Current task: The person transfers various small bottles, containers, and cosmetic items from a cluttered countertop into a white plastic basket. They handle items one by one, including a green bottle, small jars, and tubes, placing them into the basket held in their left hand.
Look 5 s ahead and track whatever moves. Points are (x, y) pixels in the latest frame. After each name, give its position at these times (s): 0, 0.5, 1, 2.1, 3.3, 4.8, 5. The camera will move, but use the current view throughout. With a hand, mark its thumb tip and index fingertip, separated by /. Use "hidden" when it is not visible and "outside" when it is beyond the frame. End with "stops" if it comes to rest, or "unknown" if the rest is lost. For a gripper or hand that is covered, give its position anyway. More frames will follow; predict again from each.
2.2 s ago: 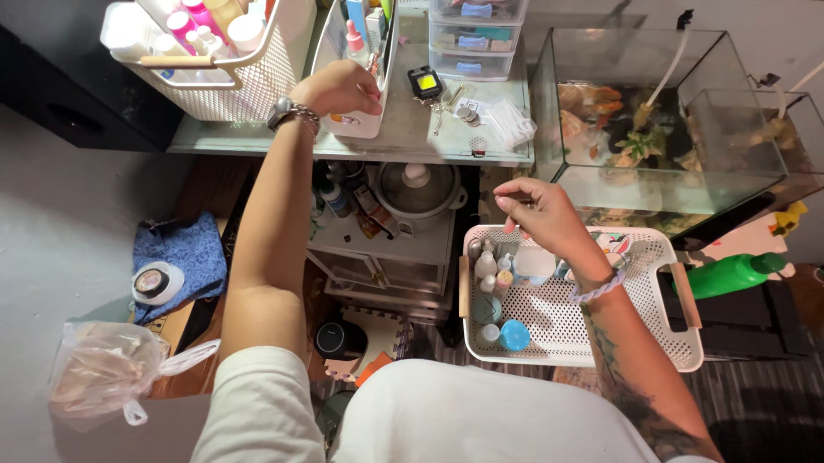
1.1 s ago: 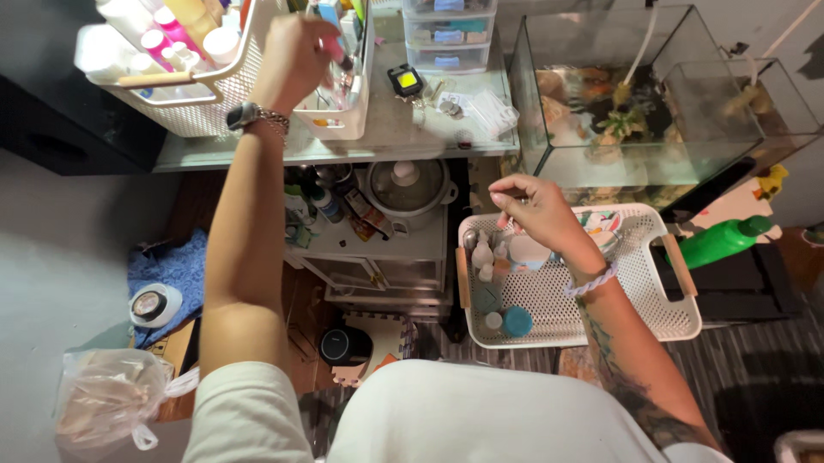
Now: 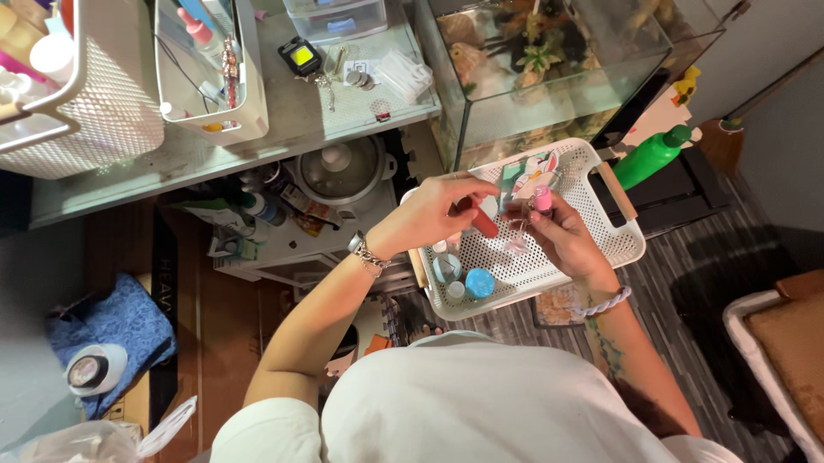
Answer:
coral red lipstick tube: (483, 223) (493, 246) (493, 248) hidden hidden (468, 251) (468, 251)
small bottle with pink cap: (542, 199) (551, 175) (547, 174) (491, 232) hidden hidden hidden
left hand: (474, 213)/(497, 190) (496, 226)/(514, 208) (496, 229)/(520, 215) (485, 233)/(498, 227) (468, 249)/(481, 242) (143, 86)/(152, 96) (114, 58)/(122, 52)
right hand: (533, 214)/(522, 201) (549, 192)/(535, 184) (548, 194)/(534, 186) (497, 228)/(495, 224) (492, 232)/(470, 224) (374, 161)/(355, 143) (375, 158)/(358, 138)

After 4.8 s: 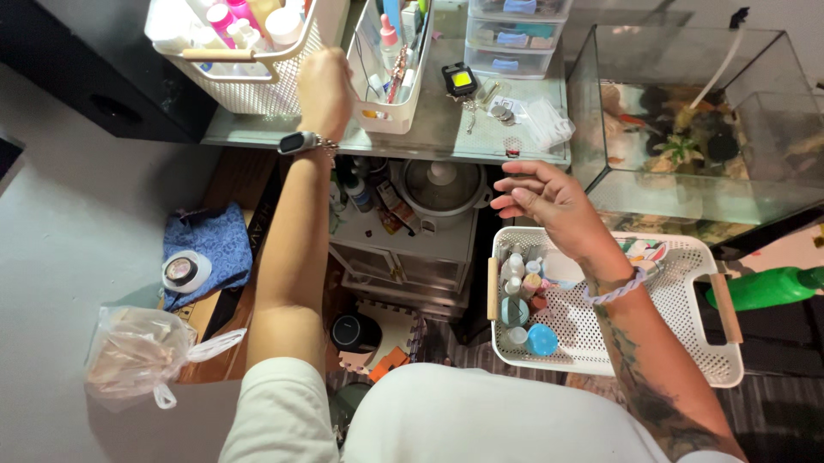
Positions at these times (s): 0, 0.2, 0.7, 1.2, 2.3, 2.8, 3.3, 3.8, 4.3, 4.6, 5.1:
red squeeze tube with pale cap: hidden (364, 66) (486, 165) (547, 181) (717, 299) (660, 318) (610, 299) (617, 272) (563, 237) (553, 245) (549, 246)
left hand: (343, 62)/(346, 72) (345, 37)/(352, 34) (443, 105)/(433, 90) (412, 110)/(370, 117) (630, 292)/(643, 292) (590, 301)/(591, 302) (557, 304)/(572, 296) (600, 272)/(617, 255) (570, 241)/(565, 232) (558, 248)/(556, 237) (547, 251)/(551, 236)
right hand: (515, 191)/(503, 169) (517, 188)/(507, 166) (491, 171)/(483, 158) (553, 188)/(545, 177) (713, 306)/(717, 296) (664, 327)/(666, 305) (616, 309)/(614, 302) (622, 280)/(622, 274) (588, 263)/(592, 247) (582, 266)/(587, 252) (585, 266)/(587, 255)

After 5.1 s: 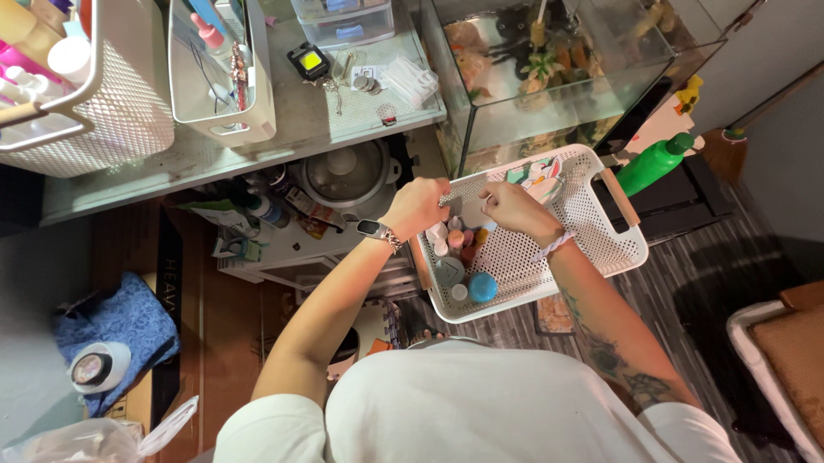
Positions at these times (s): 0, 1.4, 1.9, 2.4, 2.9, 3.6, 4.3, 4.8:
shiny rose-gold patterned tube: (239, 78) (229, 47) (423, 210) (434, 237) hidden hidden hidden hidden
teal tube with white cap: hidden hidden (239, 75) (239, 75) (239, 75) (239, 75) outside (488, 133)
thin black hair tie: hidden hidden hidden (210, 68) hidden hidden (219, 38) (452, 187)
left hand: (445, 208)/(444, 193) (218, 42)/(214, 47) (421, 206)/(411, 188) (432, 237)/(432, 224) (424, 231)/(425, 214) (219, 74)/(215, 70) outside (451, 155)/(465, 141)
right hand: (486, 208)/(484, 197) (395, 120)/(391, 127) (463, 199)/(451, 179) (482, 225)/(471, 205) (452, 209)/(441, 195) (387, 145)/(371, 127) (389, 144)/(374, 125) (493, 130)/(496, 120)

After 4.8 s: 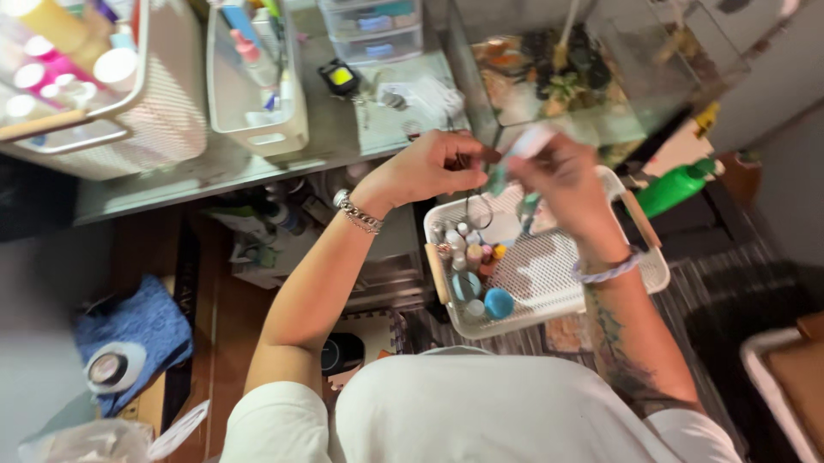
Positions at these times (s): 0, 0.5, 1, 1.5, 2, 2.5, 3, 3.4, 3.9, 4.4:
teal tube with white cap: (514, 158) (513, 262) (500, 263) (495, 271) (489, 279) stops
thin black hair tie: (479, 210) (495, 222) (472, 246) (469, 244) (471, 238) (471, 233) (497, 207) (516, 202) hidden hidden
left hand: (477, 178)/(491, 164) (485, 195)/(508, 183) (466, 226)/(476, 156) (468, 231)/(484, 165) (468, 233)/(478, 164) (470, 233)/(481, 172) (489, 200)/(492, 194) (503, 200)/(508, 195) (418, 153)/(428, 130) (255, 110)/(251, 109)
right hand: (520, 155)/(522, 146) (517, 271)/(512, 257) (506, 268)/(501, 259) (517, 269)/(513, 263) (499, 283)/(490, 272) (493, 291)/(489, 277) (520, 226)/(506, 217) (531, 204)/(529, 193) (454, 169)/(442, 159) (391, 160)/(378, 149)

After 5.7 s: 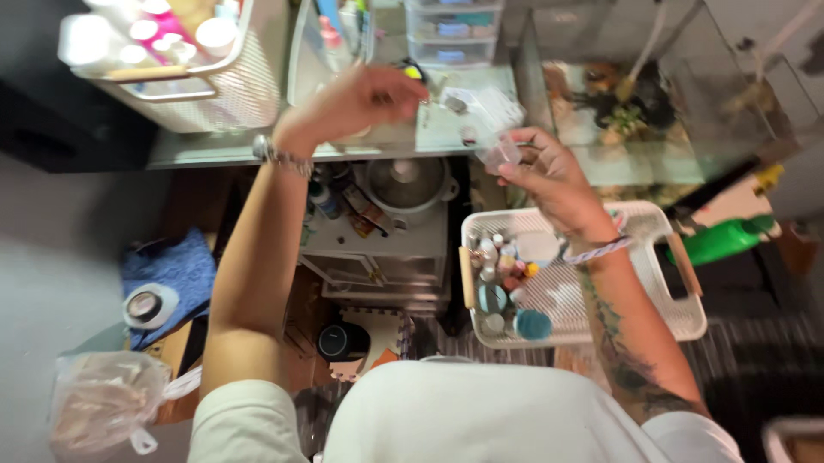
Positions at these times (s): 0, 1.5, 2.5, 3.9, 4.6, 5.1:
small clear plastic container: (500, 154) (535, 226) (551, 171) (617, 257) hidden hidden
lip tint tube with pale pink cap: hidden hidden outside (542, 304) stops
round jar with blue lid: (532, 324) (532, 324) (532, 324) (532, 324) (548, 339) (551, 333)
left hand: (415, 114)/(429, 98) (412, 119)/(425, 109) (380, 20)/(383, 2) (540, 310)/(552, 302) (537, 308)/(549, 296) (543, 306)/(552, 296)
right hand: (507, 165)/(505, 138) (523, 237)/(538, 214) (565, 175)/(560, 159) (630, 259)/(632, 245) (539, 343)/(555, 323) (561, 354)/(566, 326)

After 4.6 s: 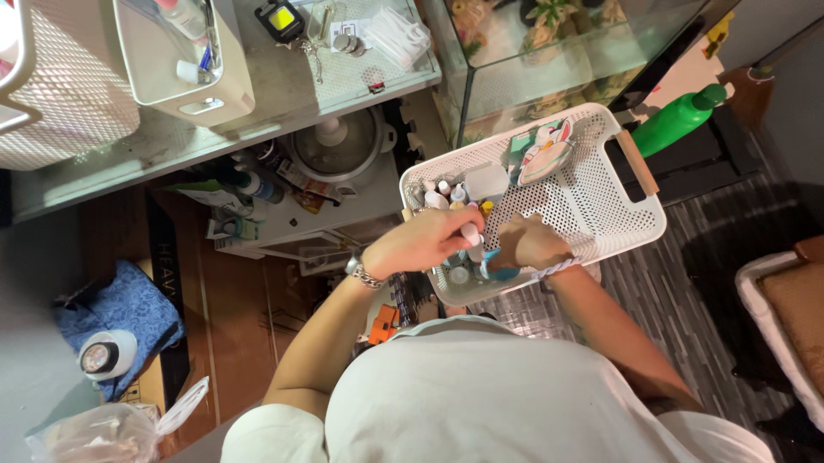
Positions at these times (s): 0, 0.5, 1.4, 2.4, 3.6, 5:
lip tint tube with pale pink cap: (472, 239) (477, 232) (494, 238) hidden hidden (469, 225)
left hand: (470, 245)/(479, 228) (477, 239)/(484, 226) (492, 245)/(501, 232) (481, 229)/(486, 228) (472, 219)/(475, 218) (437, 212)/(454, 195)
right hand: (491, 271)/(504, 245) (514, 275)/(514, 245) (511, 273)/(505, 255) (504, 259)/(505, 232) (490, 214)/(498, 211) (491, 166)/(504, 142)

